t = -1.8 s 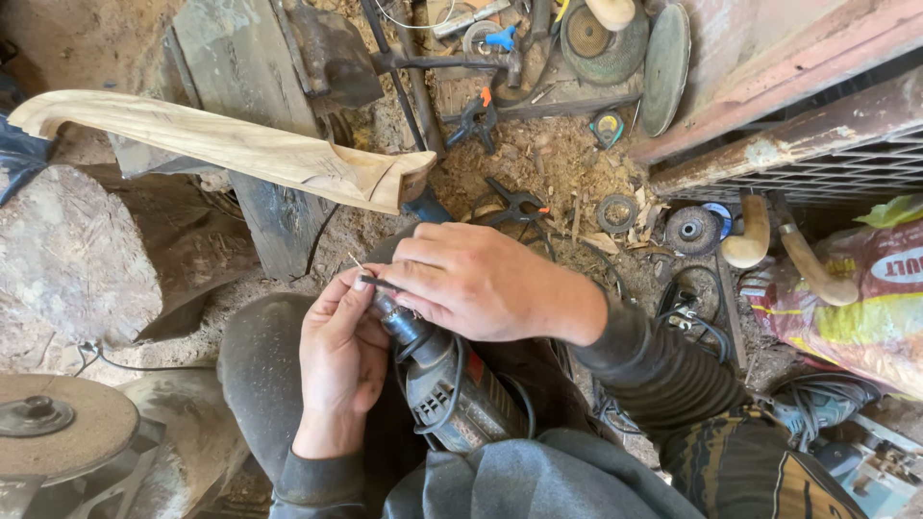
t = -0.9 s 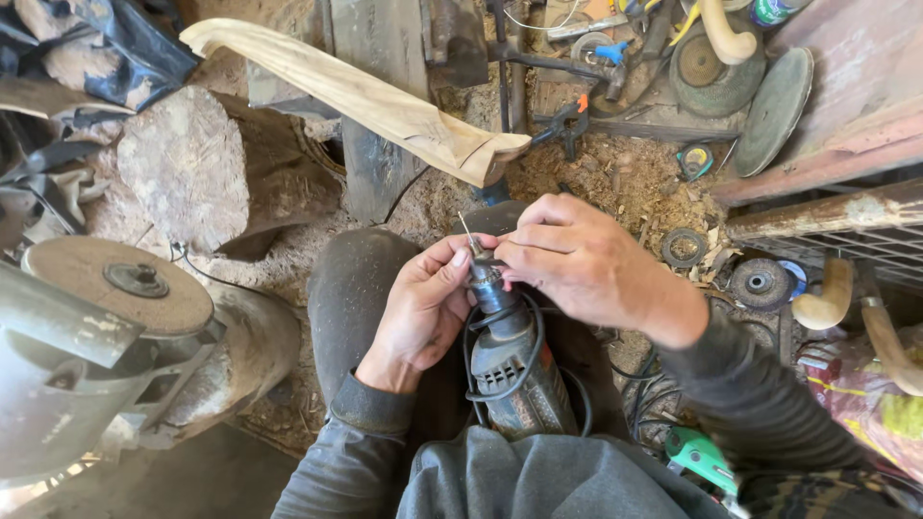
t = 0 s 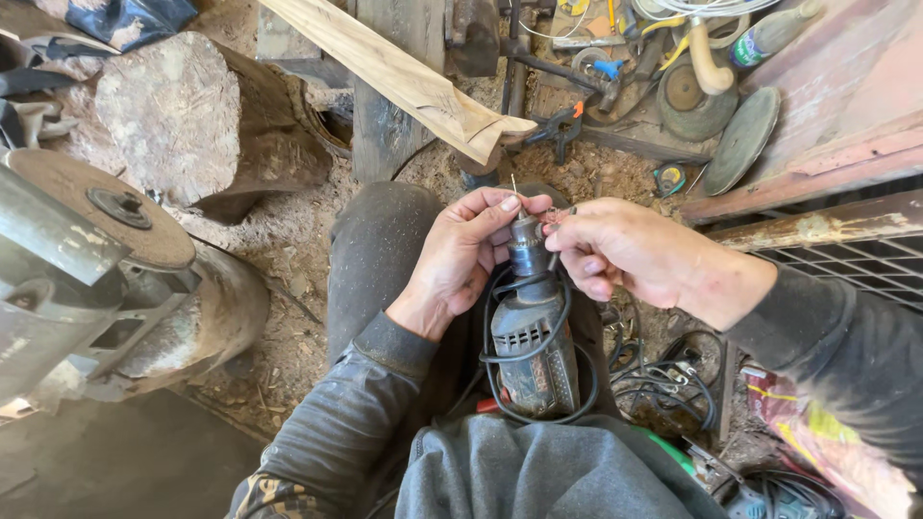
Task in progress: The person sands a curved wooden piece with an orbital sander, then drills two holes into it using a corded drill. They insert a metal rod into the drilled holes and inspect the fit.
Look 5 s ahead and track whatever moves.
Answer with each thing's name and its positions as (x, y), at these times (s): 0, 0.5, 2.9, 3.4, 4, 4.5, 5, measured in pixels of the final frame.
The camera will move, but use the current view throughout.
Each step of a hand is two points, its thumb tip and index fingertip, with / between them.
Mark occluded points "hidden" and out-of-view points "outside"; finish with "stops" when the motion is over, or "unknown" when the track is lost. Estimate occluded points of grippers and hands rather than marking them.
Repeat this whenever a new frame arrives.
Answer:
chuck key with red string: (554, 231) (565, 215) (502, 212) (502, 212) (502, 212) (574, 253) (580, 249)
short thin drill bit: (515, 187) (535, 186) hidden hidden hidden hidden hidden
longer twist drill bit: hidden hidden hidden hidden (556, 187) (527, 193) (530, 197)
left hand: (507, 200)/(515, 200) (523, 175)/(533, 174) unknown
right hand: (555, 238)/(554, 249) (587, 223)/(577, 209) (641, 186)/(640, 188) (659, 124)/(658, 123) (572, 201)/(580, 204) (579, 261)/(576, 238) (600, 272)/(586, 269)

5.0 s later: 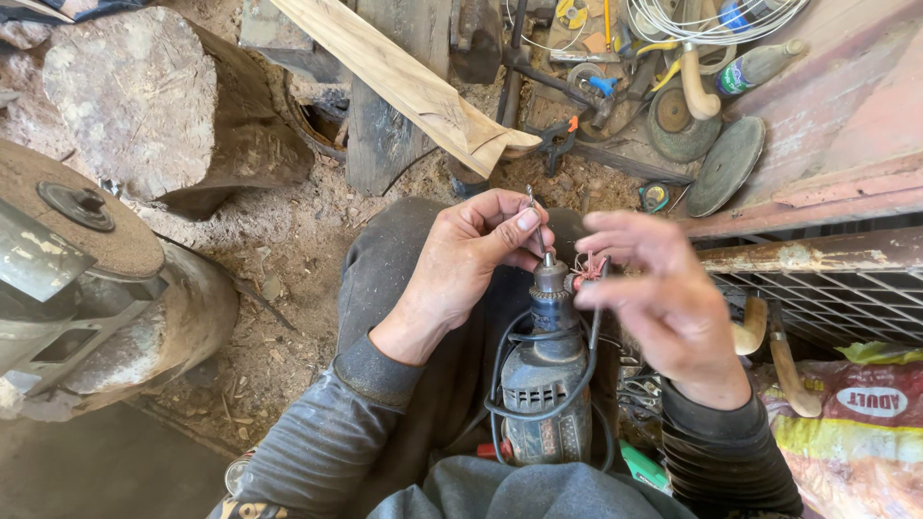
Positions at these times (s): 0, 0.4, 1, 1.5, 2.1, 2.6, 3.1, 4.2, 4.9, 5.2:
left hand: (529, 216)/(542, 218) (530, 211)/(545, 212) (538, 213)/(554, 216) (539, 212)/(555, 215) (543, 212)/(557, 218) (545, 216)/(557, 220) (542, 220)/(555, 226) (536, 222)/(548, 235) (537, 226)/(550, 239) (536, 254)/(549, 258)
right hand: (609, 301)/(598, 299) (597, 302)/(592, 283) (612, 300)/(598, 295) (599, 297)/(600, 253) (594, 303)/(575, 287) (597, 291)/(595, 259) (616, 298)/(591, 282) (541, 300)/(551, 274) (540, 306)/(570, 225) (545, 307)/(579, 221)

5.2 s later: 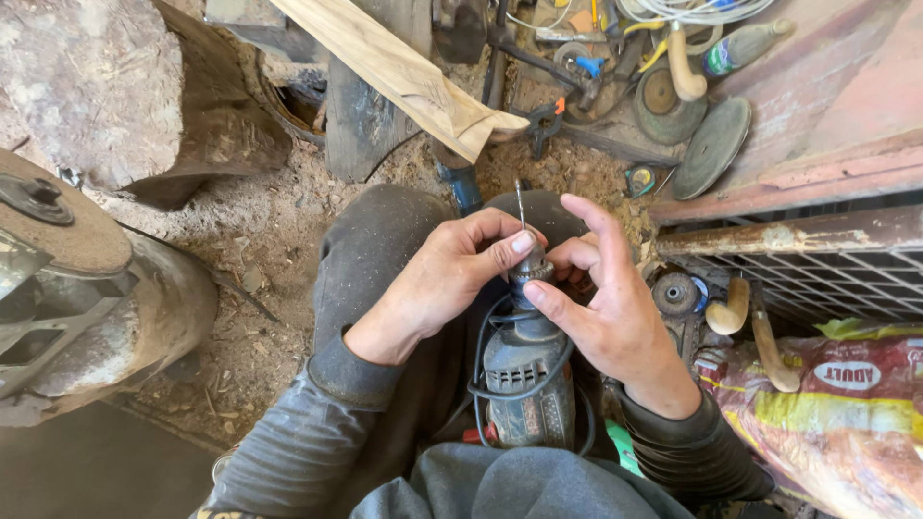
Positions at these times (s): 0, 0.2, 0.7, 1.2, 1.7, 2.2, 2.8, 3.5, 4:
chuck key with red string: hidden (573, 294) (610, 265) (567, 260) (560, 274) (570, 267) (596, 273) (598, 282) (576, 285)
longer twist drill bit: (521, 206) (505, 210) (509, 208) (515, 206) (522, 209) (535, 212) (543, 218) stops
left hand: (525, 240)/(538, 243) (512, 243)/(530, 253) (502, 237)/(531, 250) (512, 240)/(540, 251) (521, 244)/(543, 254) (538, 263)/(548, 258) (546, 292)/(551, 258) (529, 306)/(563, 268) (539, 277)/(551, 273)
right hand: (535, 294)/(568, 205) (587, 262)/(594, 235) (604, 279)/(609, 257) (592, 273)/(572, 252) (601, 273)/(567, 263) (576, 264)/(579, 264) (582, 280)/(603, 260) (590, 287)/(600, 269) (598, 302)/(585, 289)

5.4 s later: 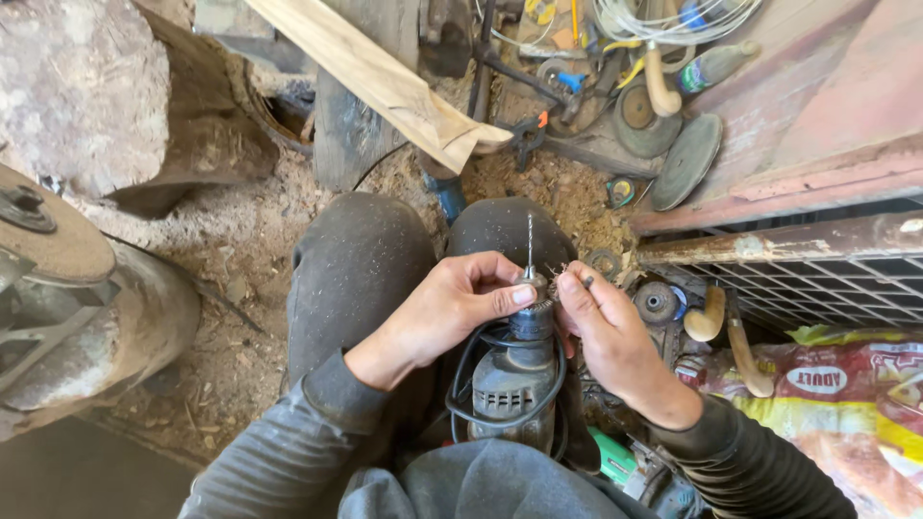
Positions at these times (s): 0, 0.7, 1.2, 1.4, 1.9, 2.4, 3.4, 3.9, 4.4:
gray corded drill: (515, 392) (514, 404) (518, 402) (516, 396) (508, 409) (524, 391) (519, 398) (508, 411) (500, 394)
chuck key with red string: (571, 284) (597, 318) (570, 310) (564, 301) (573, 317) (590, 306) (572, 315) (563, 317) hidden
longer twist drill bit: (529, 239) (532, 251) (538, 248) (530, 244) (537, 265) (557, 248) (545, 253) (544, 273) (509, 246)
left hand: (531, 297)/(533, 290) (522, 299)/(558, 298) (533, 302)/(544, 301) (531, 297)/(554, 288) (544, 308)/(533, 313) (564, 300)/(539, 289) (542, 301)/(566, 282) (543, 321)/(544, 310) (521, 300)/(528, 285)
right hand: (569, 281)/(557, 299) (580, 325)/(596, 305) (582, 316)/(586, 302) (556, 311)/(571, 295) (556, 311)/(563, 318) (579, 301)/(589, 298) (567, 319)/(576, 299) (560, 300)/(567, 318) (661, 235)/(623, 253)

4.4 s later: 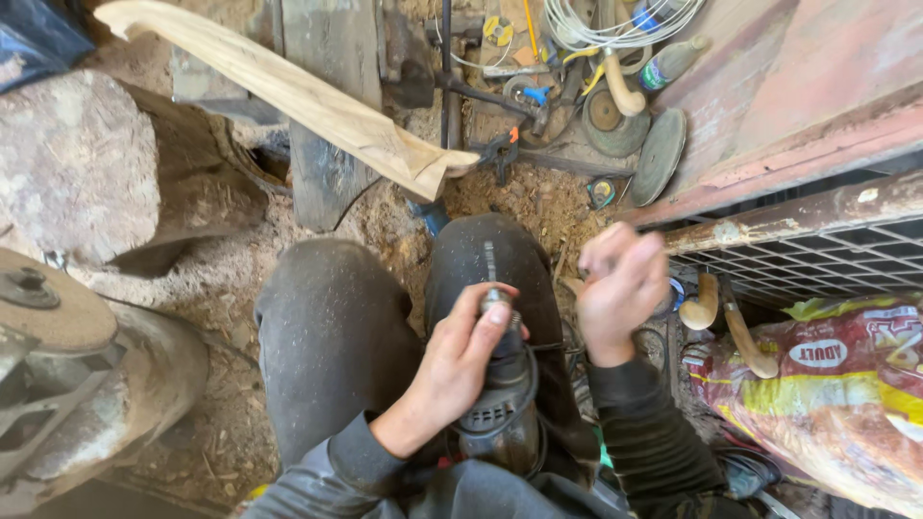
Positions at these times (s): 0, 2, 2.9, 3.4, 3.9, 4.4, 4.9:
gray corded drill: (499, 408) (318, 183) (339, 190) (351, 194) (436, 258) (450, 259) (445, 253)
left hand: (507, 314)/(514, 298) (286, 110)/(329, 93) unknown
right hand: (634, 234)/(601, 256) (838, 415)/(823, 417) (898, 501)/(884, 500) (689, 457)/(692, 461) (648, 356)/(647, 346) (633, 358)/(626, 352) (648, 392)/(652, 397)

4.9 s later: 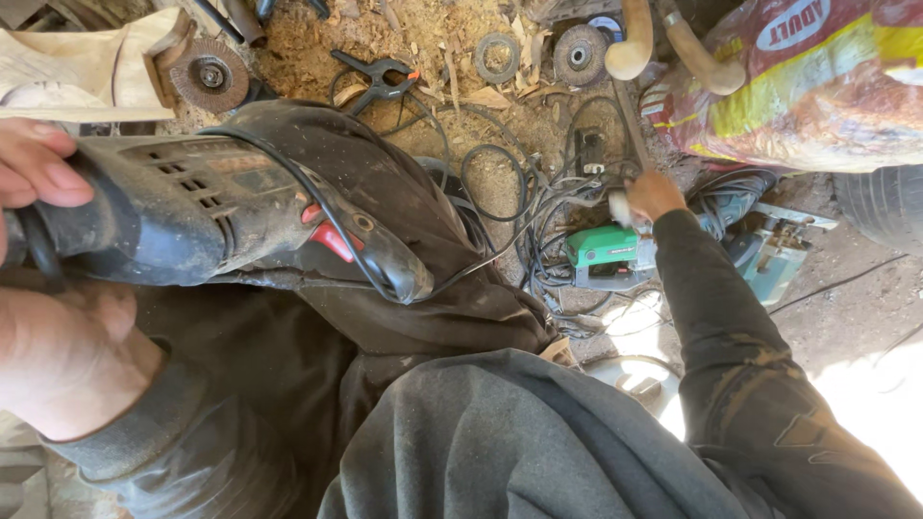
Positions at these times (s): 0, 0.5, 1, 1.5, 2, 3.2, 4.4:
gray corded drill: (202, 209) (211, 205) (216, 207) (197, 198) (113, 115) (425, 296) outside
longer twist drill bit: hidden hidden hidden hidden outside (12, 111) hidden
curved pale wooden piece: (50, 76) (50, 76) (50, 76) (50, 76) (50, 76) (50, 76) outside
left hand: (53, 257)/(96, 205) (51, 256)/(96, 211) (32, 247)/(82, 212) (20, 197)/(13, 159) outside (238, 167)/(264, 142) (224, 94)/outside
right hand: (619, 168)/(627, 170) (619, 140)/(615, 138) (606, 146)/(610, 144) (586, 155)/(599, 149) (490, 186)/(484, 155) (605, 19)/(615, 24) (515, 34)/(474, 80)

